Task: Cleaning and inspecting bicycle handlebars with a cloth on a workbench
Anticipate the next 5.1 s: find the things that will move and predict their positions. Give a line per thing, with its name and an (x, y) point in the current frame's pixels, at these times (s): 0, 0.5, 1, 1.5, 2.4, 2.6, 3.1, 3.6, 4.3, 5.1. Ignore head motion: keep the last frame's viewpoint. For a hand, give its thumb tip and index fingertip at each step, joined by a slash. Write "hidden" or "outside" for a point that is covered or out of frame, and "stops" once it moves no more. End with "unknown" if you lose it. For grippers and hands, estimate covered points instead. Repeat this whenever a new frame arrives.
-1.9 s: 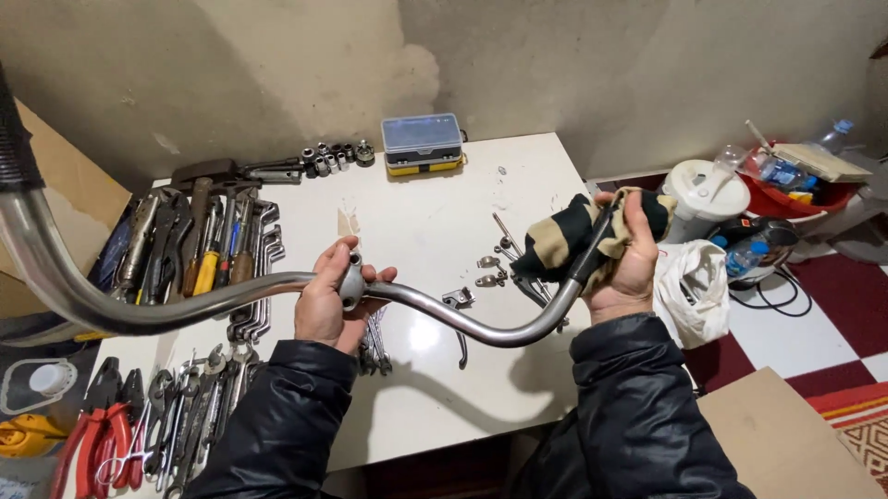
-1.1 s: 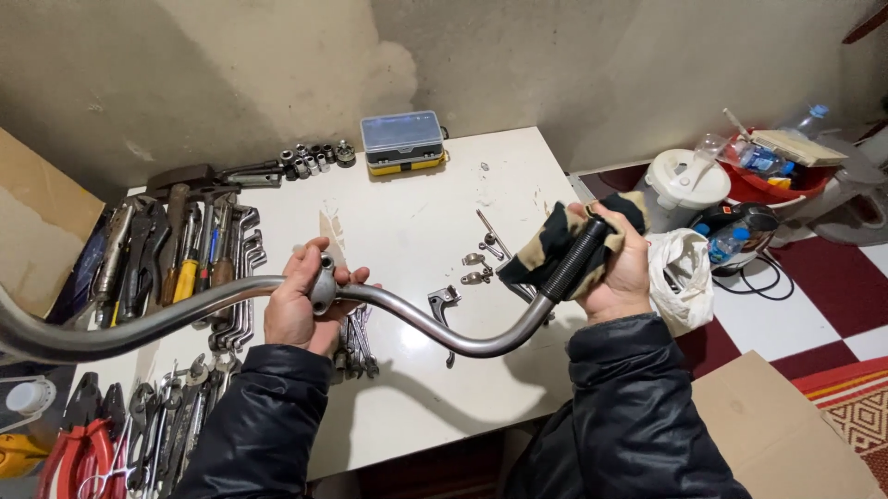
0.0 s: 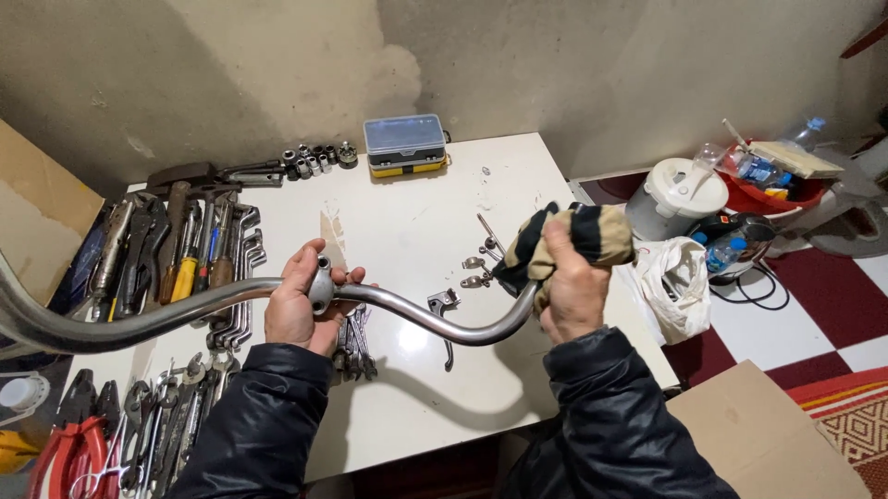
metal bicycle handlebar with black grips: (336, 291) (345, 294) (339, 290) (339, 287) (338, 283) (336, 283) (338, 281) (339, 279) (323, 277) (345, 278)
black and beige cloth: (569, 241) (564, 231) (541, 260) (545, 234) (512, 266) (497, 270) (519, 241) (496, 258) (511, 237) (461, 284)
left hand: (308, 250)/(319, 245) (317, 252)/(330, 247) (307, 250)/(317, 244) (303, 248)/(315, 244) (292, 250)/(303, 245) (292, 250)/(303, 246) (291, 246)/(305, 241) (292, 248)/(304, 243) (276, 240)/(290, 233) (298, 245)/(309, 240)
right hand: (539, 216)/(544, 227) (568, 199)/(574, 196) (498, 249)/(508, 247) (505, 233)/(514, 245) (488, 243)/(496, 240) (467, 254)/(474, 259) (537, 225)/(523, 184) (501, 224)/(505, 234) (514, 223)/(505, 200) (457, 250)/(458, 259)

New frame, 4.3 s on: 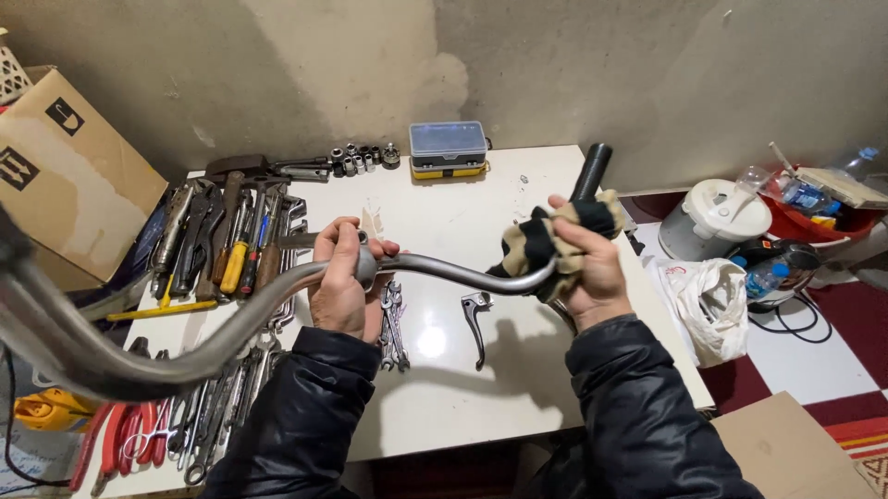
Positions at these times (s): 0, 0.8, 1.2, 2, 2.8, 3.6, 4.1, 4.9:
metal bicycle handlebar with black grips: (380, 263) (398, 266) (392, 267) (393, 268) (401, 266) (392, 264) (388, 264) (363, 263)
black and beige cloth: (555, 241) (504, 283) (560, 244) (552, 256) (571, 232) (542, 251) (579, 228) (547, 298)
left hand: (342, 225)/(353, 220) (359, 231)/(367, 228) (357, 232)/(362, 228) (354, 236)/(360, 234) (361, 233)/(370, 230) (351, 229)/(357, 225) (344, 229)/(352, 228) (323, 228)/(330, 224)
right hand: (560, 227)/(550, 205) (503, 249)/(502, 258) (532, 241)/(543, 234) (540, 224)/(539, 233) (566, 211)/(572, 212) (529, 226)/(527, 227) (542, 204)/(546, 209) (548, 299)/(558, 255)

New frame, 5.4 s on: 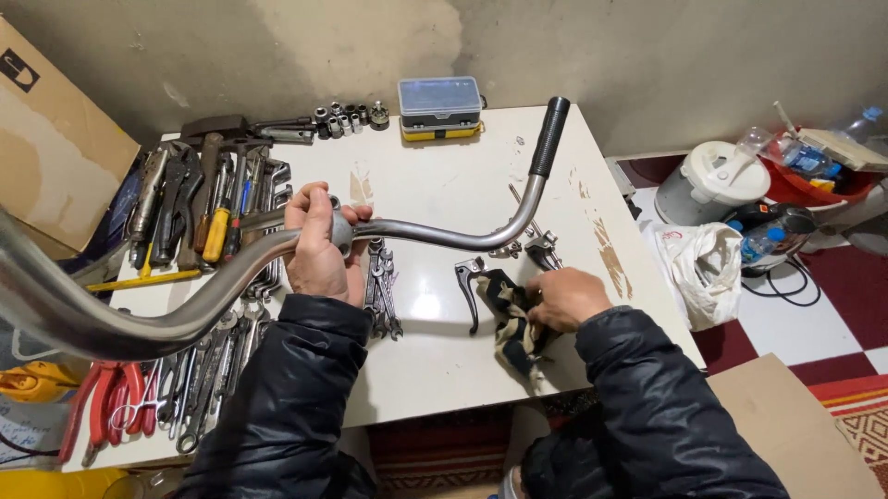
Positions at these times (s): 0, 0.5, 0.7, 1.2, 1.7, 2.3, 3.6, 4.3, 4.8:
metal bicycle handlebar with black grips: (355, 230) (361, 233) (375, 237) (376, 236) (383, 242) (377, 241) (376, 239) (388, 234) (395, 234)
black and beige cloth: (515, 322) (577, 221) (556, 226) (552, 270) (525, 273) (539, 264) (556, 222) (585, 237) (571, 224)
left hand: (313, 190)/(320, 187) (320, 191)/(328, 188) (337, 197)/(343, 193) (334, 195)/(342, 192) (346, 197)/(354, 195) (339, 197)/(345, 195) (335, 196)/(343, 195) (347, 192)/(357, 189) (353, 192)/(360, 189)
right hand: (528, 313)/(530, 295) (629, 189)/(633, 171) (556, 203)/(593, 179) (593, 191)/(621, 181) (536, 224)/(532, 205) (586, 197)/(588, 185) (558, 207)/(553, 184) (614, 187)/(590, 202) (557, 205)/(570, 190)

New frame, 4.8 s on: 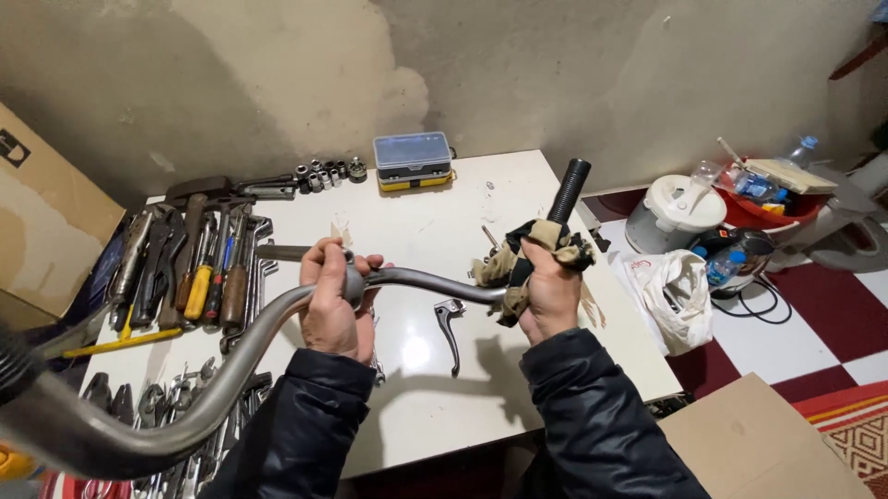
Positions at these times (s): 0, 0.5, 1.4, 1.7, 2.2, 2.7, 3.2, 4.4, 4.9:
metal bicycle handlebar with black grips: (366, 280) (359, 277) (357, 277) (356, 271) (360, 275) (347, 277) (348, 282) (428, 282) (398, 256)
black and beige cloth: (531, 261) (516, 267) (554, 237) (486, 260) (461, 270) (531, 266) (444, 264) (534, 255) (500, 230)
left hand: (325, 245)/(333, 241) (313, 246)/(323, 243) (310, 245)/(322, 242) (306, 244)/(316, 243) (314, 243)/(328, 241) (308, 238)/(328, 235) (310, 250)/(328, 244) (171, 229)/(213, 295) (163, 231)/(208, 311)
right hand: (517, 245)/(528, 230) (519, 242)/(515, 233) (561, 221)/(552, 212) (481, 228)/(484, 230) (460, 234)/(469, 227) (537, 250)/(537, 222) (436, 235)/(448, 220) (580, 238)/(546, 217) (498, 171)/(488, 190)

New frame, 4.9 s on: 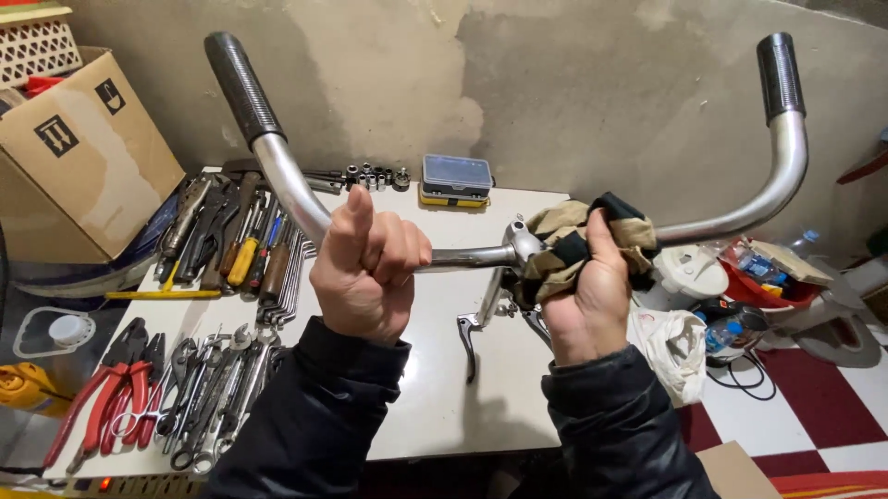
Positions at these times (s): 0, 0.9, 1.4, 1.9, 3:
black and beige cloth: (580, 249) (561, 258) (556, 264) (571, 269) (560, 272)
right hand: (589, 200)/(574, 214) (547, 216)/(535, 224) (581, 232)/(546, 261) (572, 237)/(560, 239) (554, 228)/(541, 256)

